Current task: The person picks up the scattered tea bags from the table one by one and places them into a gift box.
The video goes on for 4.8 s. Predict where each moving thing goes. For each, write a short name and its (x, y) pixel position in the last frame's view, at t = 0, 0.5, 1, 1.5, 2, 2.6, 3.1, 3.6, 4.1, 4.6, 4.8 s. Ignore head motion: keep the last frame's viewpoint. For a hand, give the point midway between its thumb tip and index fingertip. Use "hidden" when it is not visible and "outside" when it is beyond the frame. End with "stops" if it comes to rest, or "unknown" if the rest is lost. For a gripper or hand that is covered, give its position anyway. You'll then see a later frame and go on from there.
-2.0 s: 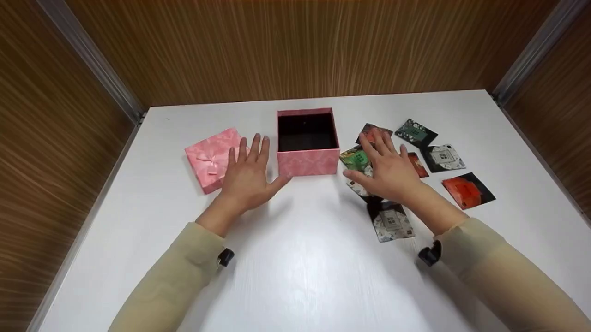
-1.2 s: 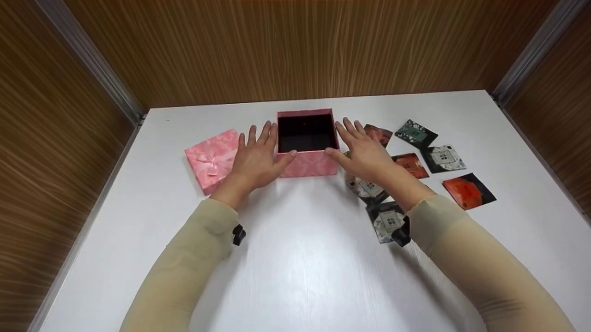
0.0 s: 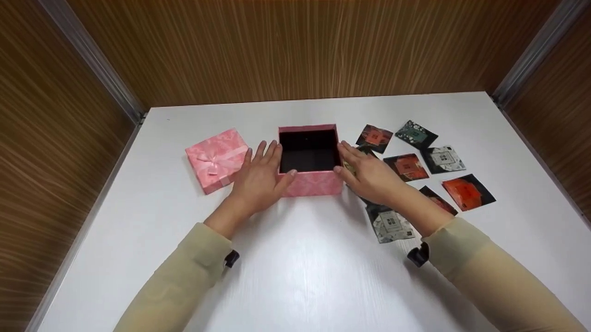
open pink gift box: (310, 160) (312, 173) (314, 183) (315, 194) (316, 199) stops
left hand: (293, 156) (294, 171) (296, 182) (296, 193) (296, 200) (297, 189) stops
right hand: (341, 155) (345, 169) (348, 183) (350, 194) (351, 201) (351, 200) (395, 179) (460, 170) (461, 183) stops

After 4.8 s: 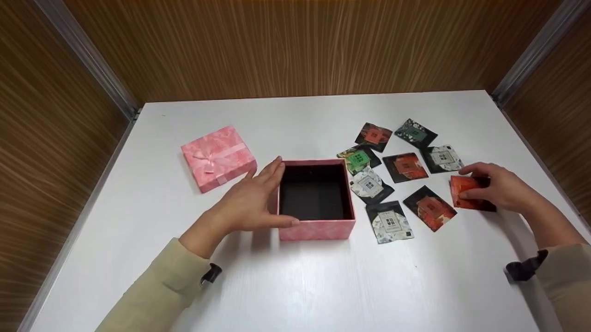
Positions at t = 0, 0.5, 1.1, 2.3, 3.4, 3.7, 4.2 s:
bright orange tea bag: (472, 194) (477, 185) (413, 159) (301, 188) (297, 196) stops
right hand: (463, 182) (477, 167) (429, 150) (310, 180) (305, 189) (307, 181) (353, 142)

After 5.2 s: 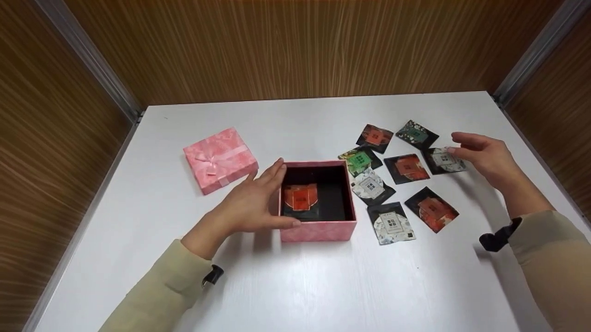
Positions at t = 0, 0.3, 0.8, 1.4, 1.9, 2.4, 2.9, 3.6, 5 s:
white and black tea bag: (443, 160) (443, 160) (443, 160) (443, 159) (441, 158) (444, 157) (457, 149) (435, 127) (325, 167)
right hand: (453, 140) (452, 147) (449, 151) (447, 152) (447, 152) (450, 151) (463, 141) (449, 123) (341, 165)

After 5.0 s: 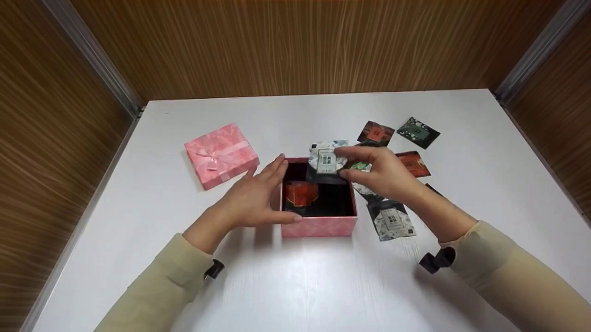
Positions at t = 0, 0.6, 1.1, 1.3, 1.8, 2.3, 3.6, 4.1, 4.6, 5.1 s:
white and black tea bag: (327, 162) (310, 180) (302, 182) (301, 184) (300, 186) (299, 189) (302, 194) stops
right hand: (343, 161) (323, 176) (314, 182) (311, 182) (309, 186) (312, 192) (317, 168) (377, 146) (422, 165) (433, 183)

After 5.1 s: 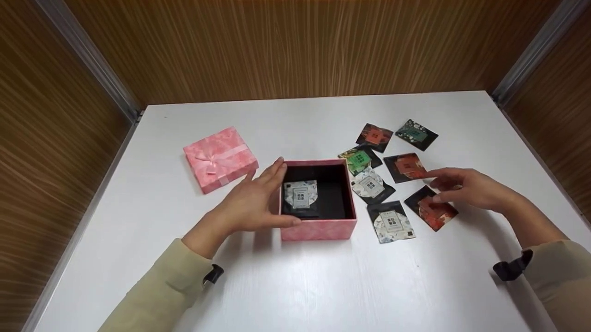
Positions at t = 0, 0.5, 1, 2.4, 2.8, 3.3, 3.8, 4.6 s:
red and black floral tea bag: (431, 208) (431, 207) (431, 206) (430, 205) (429, 200) (434, 193) (420, 174) (339, 171)
right hand: (432, 185) (431, 190) (429, 191) (430, 196) (430, 186) (433, 180) (433, 167) (353, 168)

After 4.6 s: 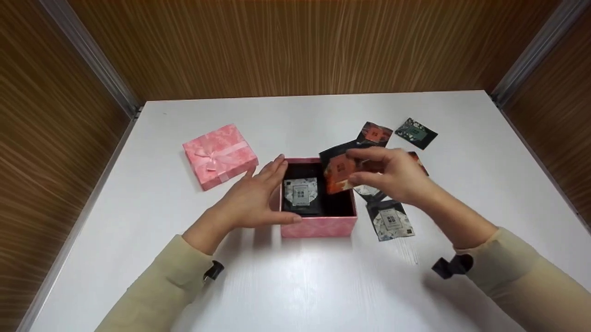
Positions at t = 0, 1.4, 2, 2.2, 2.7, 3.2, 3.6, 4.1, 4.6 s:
red and black floral tea bag: (341, 168) (300, 190) (299, 193) stops
right hand: (354, 165) (312, 186) (309, 190) (310, 187) (344, 152) (412, 135) (413, 148) (408, 153) (408, 155)

